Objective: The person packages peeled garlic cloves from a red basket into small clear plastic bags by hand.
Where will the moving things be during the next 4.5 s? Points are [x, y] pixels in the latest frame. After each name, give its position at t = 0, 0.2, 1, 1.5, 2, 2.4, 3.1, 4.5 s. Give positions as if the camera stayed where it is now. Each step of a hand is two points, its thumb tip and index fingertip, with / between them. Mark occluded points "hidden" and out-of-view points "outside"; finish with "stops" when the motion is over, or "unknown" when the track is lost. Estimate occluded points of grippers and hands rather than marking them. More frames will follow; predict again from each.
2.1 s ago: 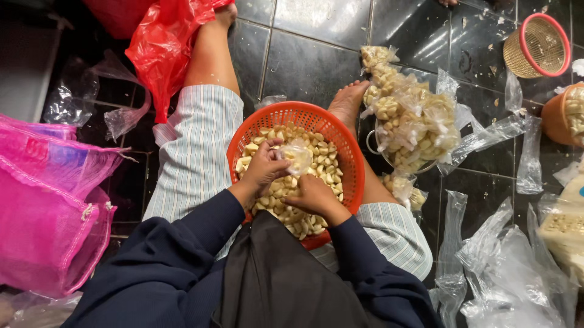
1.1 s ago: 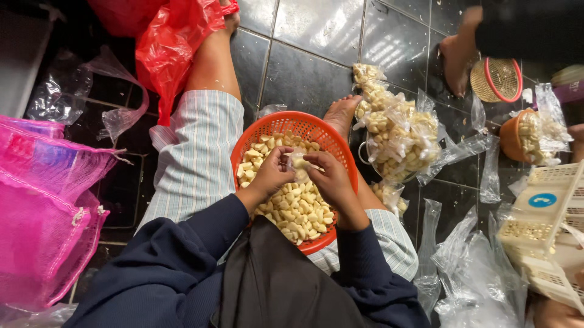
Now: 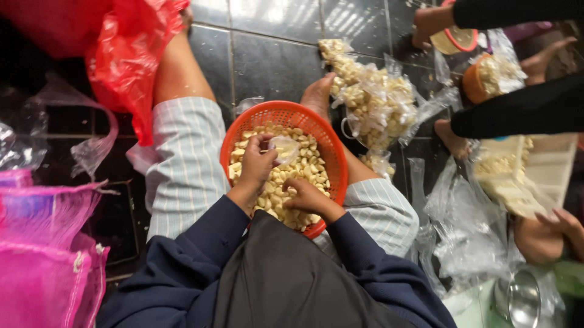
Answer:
small clear plastic bag of garlic: [284, 149] [283, 150] [285, 152] [287, 149] [286, 153] [291, 155] [292, 148] [298, 168]
left hand: [275, 151]/[270, 136] [274, 153]/[269, 137] [276, 151]/[273, 140] [276, 152]/[273, 141] [276, 153]/[274, 143] [280, 150]/[277, 144] [276, 138]/[270, 127] [295, 169]/[291, 166]
right hand: [281, 206]/[282, 189] [293, 192]/[289, 177] [299, 147]/[298, 134] [305, 145]/[306, 134] [301, 178]/[302, 169] [303, 158]/[307, 144] [308, 144]/[309, 137] [318, 166]/[317, 164]

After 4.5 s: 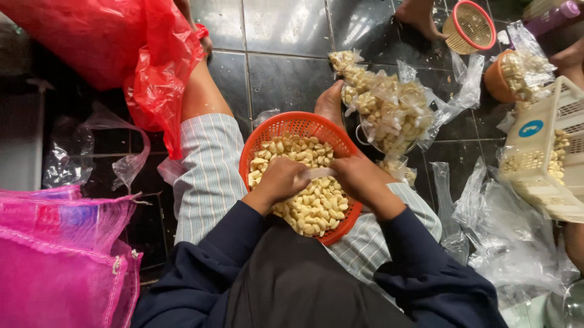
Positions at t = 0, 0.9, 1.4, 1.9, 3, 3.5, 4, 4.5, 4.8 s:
small clear plastic bag of garlic: [313, 176] [315, 208] [299, 179] [302, 164] [309, 168] [337, 171] [379, 173] [410, 174] [410, 174]
long narrow clear plastic bag: [443, 193] [443, 193] [443, 193] [443, 193] [443, 193] [443, 193] [443, 193] [443, 183] [449, 155]
left hand: [309, 178]/[306, 175] [311, 205]/[312, 201] [295, 169]/[297, 167] [305, 174]/[301, 168] [305, 163]/[316, 151] [320, 184]/[316, 156] [301, 178]/[296, 155] [295, 170]/[294, 159] [299, 168]/[299, 159]
right hand: [332, 174]/[332, 172] [316, 185]/[312, 183] [299, 179]/[307, 172] [309, 170]/[312, 171] [303, 172]/[307, 174] [361, 162]/[363, 164] [411, 153]/[413, 154] [431, 200]/[426, 203] [435, 173]/[444, 175]

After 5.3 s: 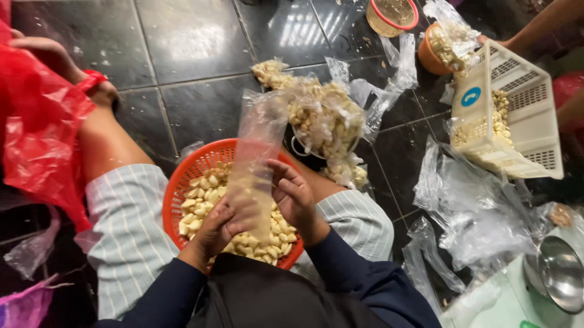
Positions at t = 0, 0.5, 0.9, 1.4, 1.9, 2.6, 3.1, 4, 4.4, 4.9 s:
long narrow clear plastic bag: [256, 159] [232, 167] [232, 165] [244, 165] [221, 172] [248, 177] [234, 183] [198, 167] [209, 169] [230, 177]
left hand: [236, 208]/[241, 188] [228, 198]/[224, 201] [244, 207]/[234, 197] [240, 206]/[241, 207] [241, 214]/[235, 198] [227, 201]/[225, 197] [231, 206]/[230, 203] [190, 196]/[190, 194] [197, 196]/[196, 194] [223, 201]/[218, 198]
right hand: [280, 183]/[268, 160] [233, 216]/[245, 194] [253, 196]/[255, 188] [255, 201]/[252, 196] [248, 195]/[244, 189] [248, 200]/[247, 201] [237, 211]/[230, 208] [240, 186]/[246, 176] [232, 216]/[241, 195] [234, 228]/[239, 203]

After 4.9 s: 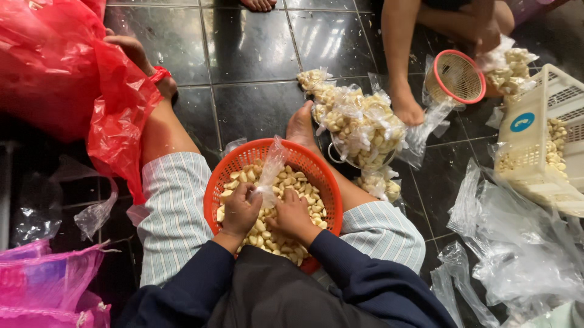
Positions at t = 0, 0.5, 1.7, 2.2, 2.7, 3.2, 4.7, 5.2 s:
long narrow clear plastic bag: [270, 170] [267, 167] [262, 175] [268, 176] [278, 177] [282, 182] [264, 187] [266, 186]
left hand: [259, 194]/[254, 189] [256, 193]/[251, 188] [267, 195]/[265, 191] [271, 199]/[269, 194] [277, 204]/[274, 199] [270, 204]/[266, 196] [261, 190]/[254, 183] [261, 190]/[256, 184]
right hand: [265, 221]/[272, 198] [268, 220]/[277, 201] [273, 200]/[275, 186] [269, 203]/[276, 192] [277, 201]/[283, 195] [282, 199]/[280, 184] [266, 248]/[267, 224] [282, 215]/[279, 206]

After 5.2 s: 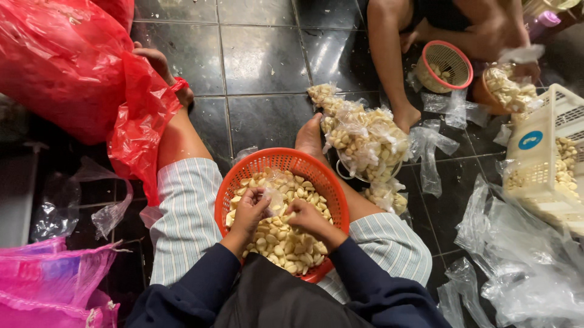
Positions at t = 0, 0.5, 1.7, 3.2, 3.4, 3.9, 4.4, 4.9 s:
peeled garlic clove: hidden hidden hidden hidden hidden [304, 197] [291, 198] [271, 199]
left hand: [269, 197]/[264, 191] [284, 209]/[280, 203] [276, 201]/[271, 204] [264, 193]/[260, 195] [264, 193]/[261, 194] [273, 195]/[269, 194] [268, 194]/[267, 191] [262, 197]/[252, 183]
right hand: [288, 223]/[286, 214] [286, 211]/[285, 203] [276, 217]/[278, 198] [275, 258]/[278, 222] [281, 253]/[283, 235] [290, 203]/[292, 192] [297, 195]/[290, 188] [281, 228]/[280, 215]

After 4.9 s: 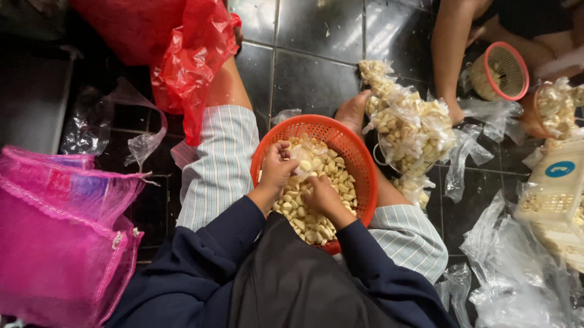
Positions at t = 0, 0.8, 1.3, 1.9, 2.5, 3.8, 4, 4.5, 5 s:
long narrow clear plastic bag: [303, 164] [302, 161] [305, 162] [333, 189] [325, 199] [310, 175] [311, 173] [311, 191] [311, 175]
left hand: [296, 162]/[288, 146] [296, 166]/[294, 147] [293, 162]/[291, 145] [338, 191]/[338, 156] [313, 209]/[311, 196] [300, 177]/[301, 175] [302, 176]/[303, 172] [313, 189]/[315, 189] [312, 186]/[309, 182]
right hand: [303, 197]/[304, 184] [313, 171]/[308, 158] [311, 161]/[311, 159] [353, 171]/[349, 165] [347, 196]/[349, 196] [305, 190]/[313, 189] [308, 188]/[313, 189] [320, 183]/[321, 181] [316, 185]/[321, 186]

